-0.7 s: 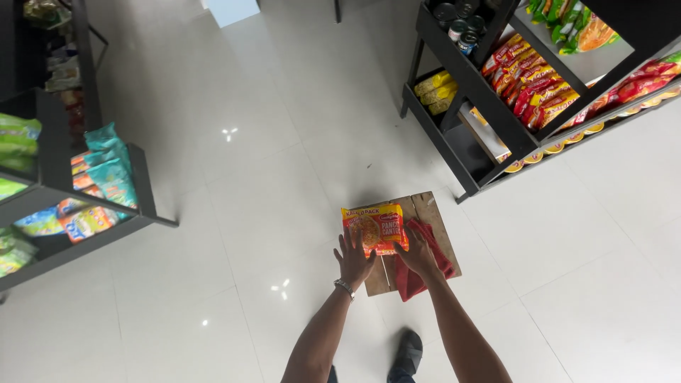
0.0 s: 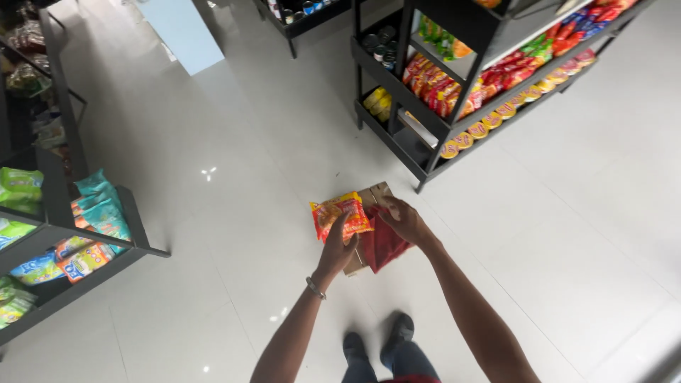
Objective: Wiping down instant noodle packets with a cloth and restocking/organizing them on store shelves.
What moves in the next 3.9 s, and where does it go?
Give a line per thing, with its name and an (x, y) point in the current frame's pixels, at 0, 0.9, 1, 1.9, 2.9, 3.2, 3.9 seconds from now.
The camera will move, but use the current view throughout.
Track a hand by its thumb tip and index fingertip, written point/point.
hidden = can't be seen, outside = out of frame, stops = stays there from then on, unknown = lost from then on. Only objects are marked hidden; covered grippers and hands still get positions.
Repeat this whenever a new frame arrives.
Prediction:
left hand: (358, 231)/(347, 206) (497, 216)/(488, 187) (493, 214)/(485, 186) (386, 244)/(370, 213) (364, 289)/(333, 278) (372, 364)/(336, 368) (368, 317)/(341, 310)
right hand: (382, 209)/(385, 195) (522, 201)/(519, 179) (518, 200)/(514, 177) (417, 220)/(412, 188) (368, 260)/(349, 236) (362, 338)/(335, 313) (373, 275)/(356, 260)

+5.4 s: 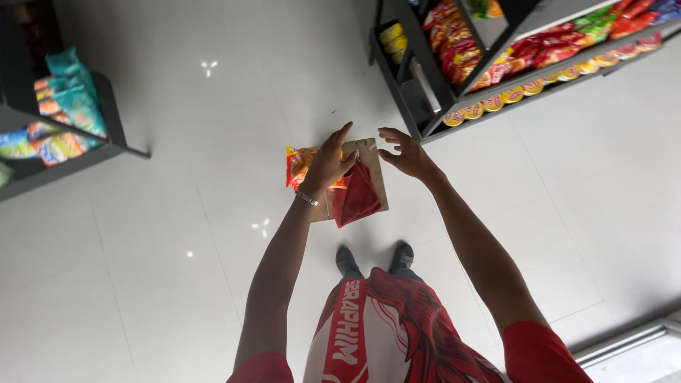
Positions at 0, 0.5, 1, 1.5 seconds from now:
red and yellow pancit canton noodle packet: (311, 167) (311, 167) (326, 174) (318, 177)
red cloth: (356, 195) (356, 195) (356, 195) (369, 188)
left hand: (356, 155)/(349, 123) (340, 164)/(318, 129) (313, 185)/(289, 181) (310, 188)/(298, 189)
right hand: (377, 152)/(379, 128) (378, 172)/(378, 153) (353, 219)/(362, 193) (368, 208)/(376, 200)

